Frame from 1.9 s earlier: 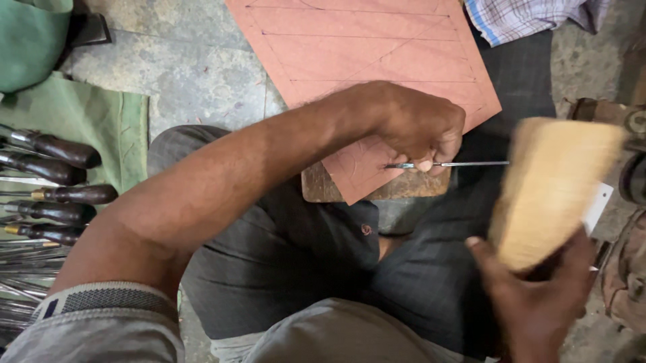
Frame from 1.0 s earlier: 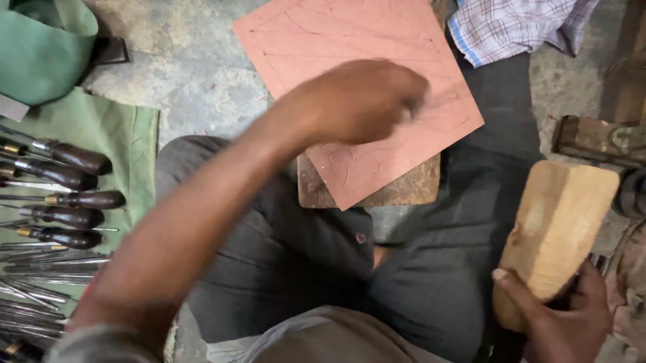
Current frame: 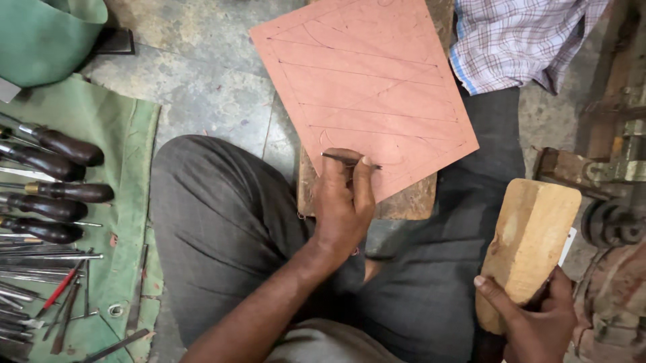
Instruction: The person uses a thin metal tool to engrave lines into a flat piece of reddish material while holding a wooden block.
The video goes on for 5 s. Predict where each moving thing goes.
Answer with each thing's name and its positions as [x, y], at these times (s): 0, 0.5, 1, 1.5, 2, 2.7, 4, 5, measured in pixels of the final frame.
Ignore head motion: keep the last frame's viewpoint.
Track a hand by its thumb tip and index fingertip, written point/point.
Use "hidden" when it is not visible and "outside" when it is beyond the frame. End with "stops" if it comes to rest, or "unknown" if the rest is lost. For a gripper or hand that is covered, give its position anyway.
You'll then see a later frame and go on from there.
thin metal chisel: [350, 160] [357, 159] [367, 161] [369, 161] [371, 162] [376, 157] [392, 147] [400, 147]
wooden block mallet: [527, 250] [478, 171] [402, 106] [389, 127] [401, 107] [404, 109] [461, 87] [480, 99]
left hand: [365, 161]/[359, 161] [372, 161]/[367, 159] [374, 164]/[368, 154] [377, 167]/[376, 159] [376, 163]/[374, 152] [382, 163]/[375, 149] [394, 157]/[390, 143] [404, 157]/[396, 144]
right hand: [482, 282]/[522, 253] [485, 225]/[534, 155] [483, 163]/[447, 78] [468, 162]/[427, 101] [479, 165]/[442, 77] [493, 159]/[450, 74] [484, 153]/[498, 50] [505, 161]/[521, 67]

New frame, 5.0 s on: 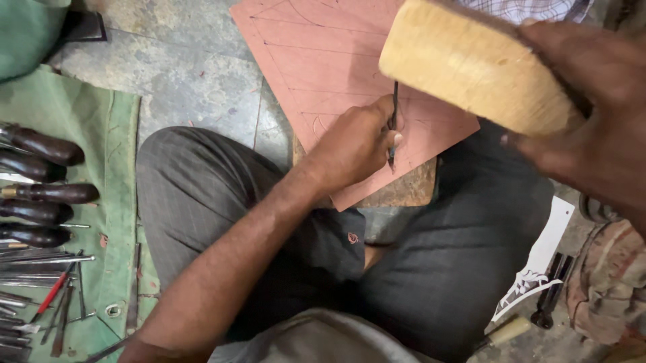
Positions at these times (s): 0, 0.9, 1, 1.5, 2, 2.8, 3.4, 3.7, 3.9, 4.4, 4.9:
thin metal chisel: [394, 125] [390, 247] [375, 243] [343, 120] [455, 166] [453, 176] [455, 176] [456, 170] [453, 166] stops
wooden block mallet: [477, 69] [594, 224] [594, 238] [574, 235] [546, 266] [550, 218] [560, 223] [569, 220] [551, 214] [550, 207] [547, 205]
left hand: [398, 135]/[390, 123] [382, 260]/[379, 257] [375, 250]/[373, 244] [356, 141]/[355, 130] [431, 171]/[452, 175] [431, 181]/[445, 179] [430, 175]/[429, 169] [427, 167]/[436, 169] [429, 165]/[437, 166] [431, 168]/[430, 165] [418, 160]/[439, 168]
right hand: [505, 134]/[523, 28] [573, 262]/[588, 221] [590, 265]/[583, 225] [561, 260]/[547, 232] [547, 301]/[523, 263] [471, 260]/[542, 238] [480, 268]/[556, 244] [485, 257]/[562, 241] [480, 262]/[556, 236] [484, 256]/[558, 225] [475, 248]/[546, 223]

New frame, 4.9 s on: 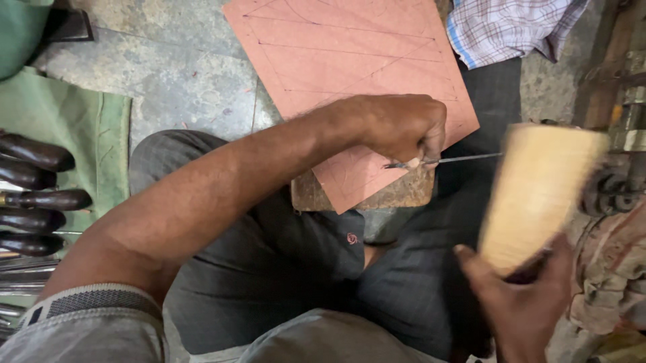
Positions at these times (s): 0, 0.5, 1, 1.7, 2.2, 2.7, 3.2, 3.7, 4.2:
thin metal chisel: [442, 160] [443, 172] [439, 178] [431, 180] [255, 10] [251, 129] [268, 117] [276, 115] [283, 125]
wooden block mallet: [537, 202] [544, 216] [541, 226] [520, 226] [552, 239] [547, 237] [566, 216] [434, 32] [285, 51]
left hand: [409, 158]/[430, 166] [416, 164]/[431, 174] [404, 170]/[423, 175] [403, 167]/[415, 180] [259, 49]/[245, 37] [272, 133]/[266, 133] [284, 120]/[274, 118] [291, 121]/[280, 120] [292, 121]/[285, 112]
right hand: [466, 246]/[536, 220] [458, 251]/[526, 236] [448, 254]/[528, 242] [433, 261]/[520, 249] [500, 264]/[533, 237] [516, 239]/[535, 210] [517, 207]/[540, 171] [428, 137]/[470, 31] [390, 86]/outside

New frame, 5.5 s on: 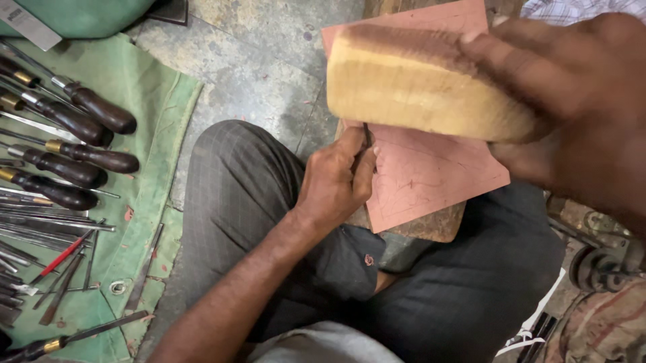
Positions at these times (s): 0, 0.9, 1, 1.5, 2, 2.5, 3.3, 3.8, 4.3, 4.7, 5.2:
thin metal chisel: [367, 138] [356, 152] [355, 150] [349, 164] [348, 202] [434, 261] [359, 215] [360, 212] [366, 210] hidden hidden
wooden block mallet: [429, 86] [399, 96] [394, 84] [372, 106] [405, 123] [591, 248] [564, 283] [559, 276] [528, 244] [416, 211] [410, 207]
left hand: [374, 151]/[364, 148] [366, 156]/[357, 155] [366, 156]/[356, 157] [362, 160]/[354, 148] [368, 200]/[363, 197] [437, 271]/[436, 265] [377, 209]/[367, 216] [376, 201]/[365, 205] [382, 198]/[376, 203] [398, 219]/[398, 194] [385, 210]/[384, 204]
right hand: [495, 133]/[483, 32] [484, 141]/[449, 56] [482, 153]/[452, 54] [457, 151]/[411, 74] [484, 171]/[461, 91] [546, 289]/[559, 275] [530, 307]/[550, 287] [518, 302]/[541, 287] [499, 291]/[550, 253] [487, 226]/[473, 179] [469, 216]/[414, 187]

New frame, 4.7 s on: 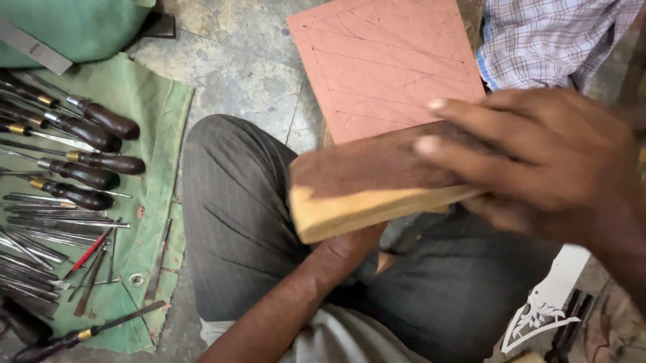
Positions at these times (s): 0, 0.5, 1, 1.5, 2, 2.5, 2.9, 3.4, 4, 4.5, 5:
thin metal chisel: hidden hidden hidden hidden hidden [377, 158] [385, 152] [399, 143] [408, 146] [421, 143] [428, 118]
wooden block mallet: [389, 182] [372, 174] [383, 162] [390, 146] [392, 129] [413, 102] [430, 102] [480, 75] [492, 99] [521, 100] [577, 142]
left hand: [393, 201]/[390, 176] [379, 193]/[378, 188] [378, 188]/[378, 182] [376, 180]/[375, 177] [380, 169]/[378, 159] [387, 162]/[385, 165] [387, 157]/[385, 151] [398, 156]/[393, 145] [408, 157]/[403, 150] [412, 160]/[417, 152] [416, 127]/[425, 120]
right hand: [462, 190]/[431, 142] [432, 177]/[370, 153] [449, 160]/[382, 138] [457, 168]/[400, 121] [478, 172]/[433, 101] [499, 163]/[455, 70] [506, 151]/[474, 59] [516, 137]/[531, 38] [514, 157]/[543, 59] [520, 173]/[560, 83] [522, 215]/[554, 167]

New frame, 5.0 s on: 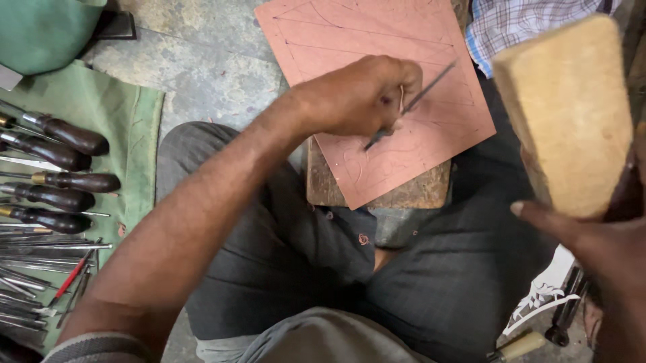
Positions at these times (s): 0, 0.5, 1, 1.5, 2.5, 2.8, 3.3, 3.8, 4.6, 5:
thin metal chisel: [409, 107] [433, 154] [433, 157] [434, 151] [421, 137] [419, 135] [417, 131] [411, 128] [399, 127] [389, 123]
wooden block mallet: [567, 121] [562, 188] [542, 175] [561, 172] [561, 128] [569, 115] [530, 109] [501, 105] [526, 79] [478, 86]
left hand: [397, 117]/[405, 109] [411, 146]/[415, 150] [412, 164]/[408, 156] [408, 152]/[404, 149] [405, 153]/[396, 146] [406, 155]/[397, 143] [385, 145]/[389, 142] [379, 142]/[388, 141] [385, 146]/[387, 136] [384, 145]/[377, 136]
right hand: [513, 202]/[544, 149] [506, 246]/[554, 197] [484, 228]/[553, 190] [492, 229]/[561, 190] [490, 193]/[549, 149] [494, 187]/[551, 151] [493, 181]/[547, 120] [488, 178]/[533, 107] [487, 162]/[527, 109] [476, 159]/[521, 85]

